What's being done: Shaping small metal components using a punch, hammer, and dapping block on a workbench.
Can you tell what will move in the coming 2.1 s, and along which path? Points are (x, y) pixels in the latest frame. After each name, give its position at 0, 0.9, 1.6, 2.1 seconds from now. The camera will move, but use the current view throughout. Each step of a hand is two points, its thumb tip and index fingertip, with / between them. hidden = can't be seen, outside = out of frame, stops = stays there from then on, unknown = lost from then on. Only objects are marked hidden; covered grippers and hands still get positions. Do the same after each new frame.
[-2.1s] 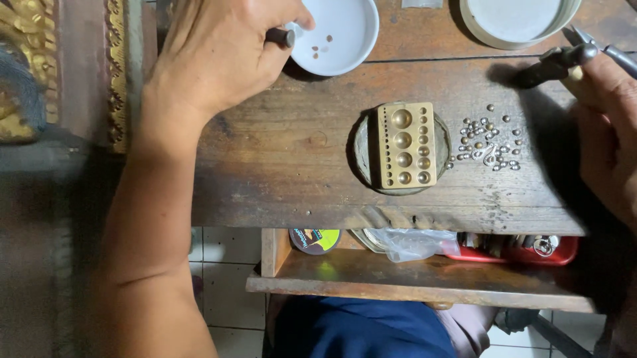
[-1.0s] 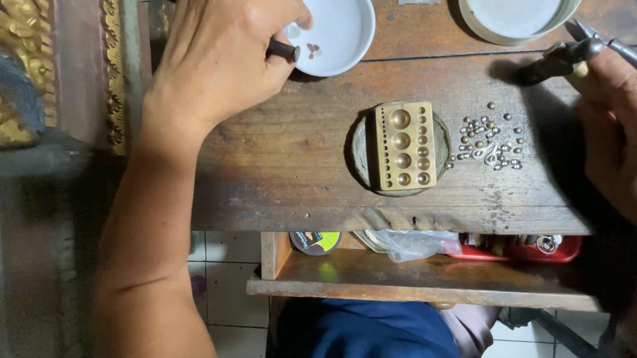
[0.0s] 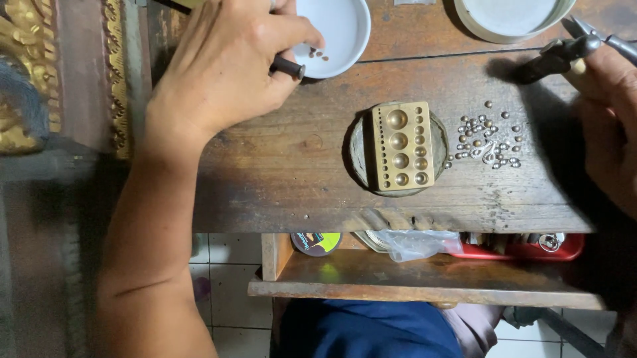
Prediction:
left hand: (283, 51)/(318, 46) (283, 70)/(304, 58) (290, 75)/(303, 76) (287, 75)/(303, 73)
right hand: (583, 96)/(560, 36) (592, 105)/(576, 40) (594, 101)/(591, 47) (592, 105)/(589, 50)

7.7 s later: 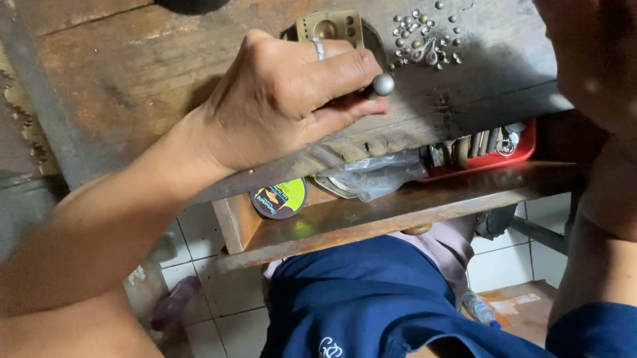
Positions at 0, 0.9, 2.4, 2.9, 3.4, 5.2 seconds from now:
steel dapping punch: (379, 87) (382, 74) (378, 86) (377, 83) (375, 82) (382, 70)
ball-peen hammer with wooden handle: hidden (569, 72) outside outside outside hidden
pile of small silver domes and pieces: (424, 40) (424, 40) (421, 27) (437, 8) (430, 2) (468, 20)
left hand: (388, 104)/(365, 82) (384, 101)/(375, 67) (382, 91)/(380, 81) (382, 92)/(383, 79) (380, 90)/(381, 76) (389, 95)/(381, 64)
right hand: (567, 19)/(542, 19) (548, 124)/(547, 109) (401, 69)/(390, 25) (433, 34)/(442, 38) (425, 23)/(427, 31) (583, 17)/(575, 21)

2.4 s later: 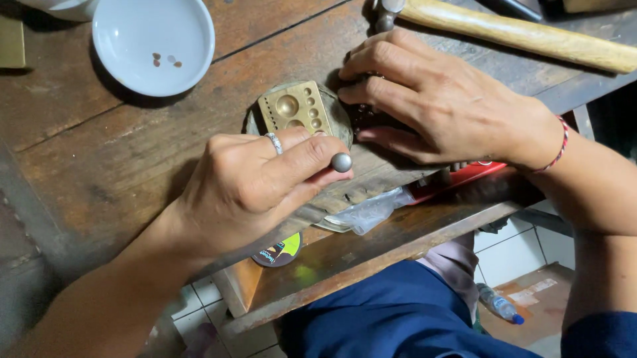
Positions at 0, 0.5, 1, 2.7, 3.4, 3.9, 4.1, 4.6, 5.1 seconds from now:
steel dapping punch: (339, 162) (338, 159) (336, 159) (341, 145) (347, 152) (341, 153) (332, 160) hidden hidden
ball-peen hammer with wooden handle: (488, 30) (488, 30) (488, 30) hidden (473, 52) (407, 145) (394, 133) (397, 137) (390, 161)
pile of small silver domes and pieces: (366, 109) (379, 88) (372, 86) (404, 111) stops
left hand: (344, 165)/(340, 158) (345, 165)/(342, 155) (342, 164)/(340, 153) (352, 165)/(339, 142) (352, 164)/(335, 144) (348, 173)/(344, 148) (345, 167)/(340, 145) (339, 178)/(353, 142) (337, 173)/(346, 152)
right hand: (359, 137)/(341, 99) (382, 101)/(391, 101) (372, 96)/(377, 97) (526, 30)/(520, 36) (523, 89)/(509, 86) (469, 142)/(460, 131) (454, 146)/(445, 123) (483, 145)/(475, 105) (467, 159)/(445, 131)

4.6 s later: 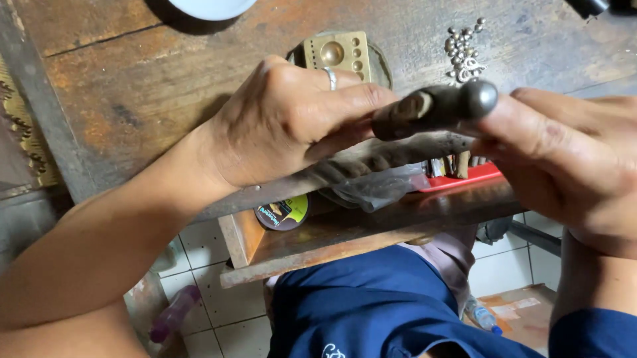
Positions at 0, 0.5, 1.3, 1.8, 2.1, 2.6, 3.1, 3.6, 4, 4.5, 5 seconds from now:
steel dapping punch: hidden hidden (391, 106) (407, 105) (376, 78) (387, 125) (381, 84) (384, 81) (396, 104) (376, 104) hidden
ball-peen hammer with wooden handle: (435, 109) (429, 126) (479, 121) (409, 125) (567, 88) (525, 36) (503, 31) (530, 83) (480, 109) (472, 77) (449, 105)
left hand: (381, 127)/(399, 95) (379, 123)/(391, 104) (389, 124)/(394, 99) (382, 122)/(400, 94) (385, 111)/(385, 81) (384, 123)/(393, 107) (388, 114)/(371, 83) (391, 112)/(390, 77) (392, 114)/(404, 86) (384, 127)/(378, 99) (383, 113)/(391, 93)
right hand: (519, 131)/(523, 85) (507, 137)/(491, 103) (518, 136)/(521, 137) (480, 140)/(463, 112) (578, 136)/(575, 163) (539, 77)/(564, 33) (531, 63)/(536, 22) (567, 93)/(557, 98) (542, 125)/(551, 114) (515, 99)/(515, 59) (521, 118)/(502, 98)

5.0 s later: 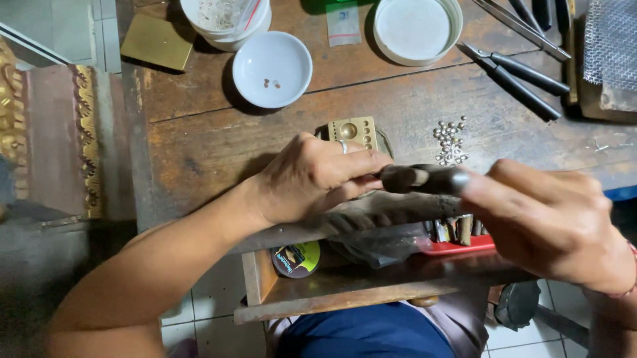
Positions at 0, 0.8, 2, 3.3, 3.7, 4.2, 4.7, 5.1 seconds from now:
ball-peen hammer with wooden handle: (423, 179) (428, 179) (407, 205) (418, 188) (430, 186) (429, 191) (423, 193) (456, 200)
left hand: (382, 181)/(388, 168) (383, 182)/(396, 161) (370, 168)/(401, 164) (380, 178)/(402, 165) (383, 172)/(403, 165) (379, 173)/(397, 165) (381, 177)/(395, 165) (386, 175)/(396, 171)
right hand: (483, 193)/(463, 178) (462, 184)/(459, 168) (463, 210)/(438, 196) (480, 195)/(455, 183) (480, 185)/(470, 175) (457, 205)/(459, 180) (442, 225)/(461, 186) (478, 199)/(519, 217)

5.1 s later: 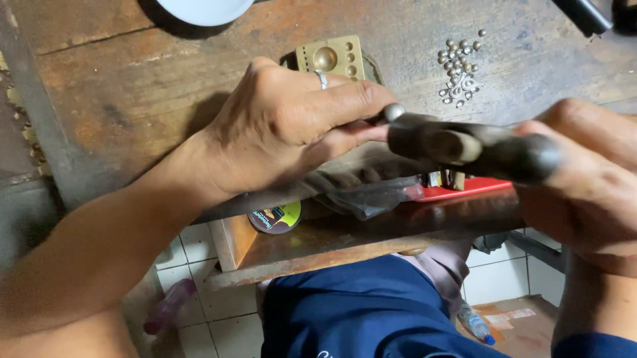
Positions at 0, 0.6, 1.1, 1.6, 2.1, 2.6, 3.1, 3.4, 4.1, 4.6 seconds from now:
steel dapping punch: (388, 114) (379, 84) (335, 75) (308, 70) (320, 65) (375, 120) (374, 105) (378, 111) (396, 113) (393, 116)
ball-peen hammer with wooden handle: (470, 148) (449, 58) (393, 93) (396, 88) (399, 83) (402, 82) (404, 80) (405, 81) (484, 128) (494, 153)
brass dapping block: (330, 65) (330, 65) (330, 65) (327, 92) (338, 87) (326, 62) stops
left hand: (378, 119)/(392, 112) (384, 114)/(381, 77) (294, 89)/(341, 64) (328, 151)/(317, 38) (352, 160)/(316, 46) (371, 120)/(393, 98) (380, 127)/(377, 98) (382, 128)/(380, 104) (390, 128)/(389, 101) (389, 130)/(399, 98)
right hand: (500, 146)/(555, 172) (501, 95)/(496, 65) (467, 101)/(424, 77) (462, 111)/(428, 76) (460, 112)/(430, 72) (458, 110)/(430, 72) (460, 109)/(429, 68) (461, 111)/(429, 69) (508, 160)/(536, 138) (525, 146)/(509, 140)

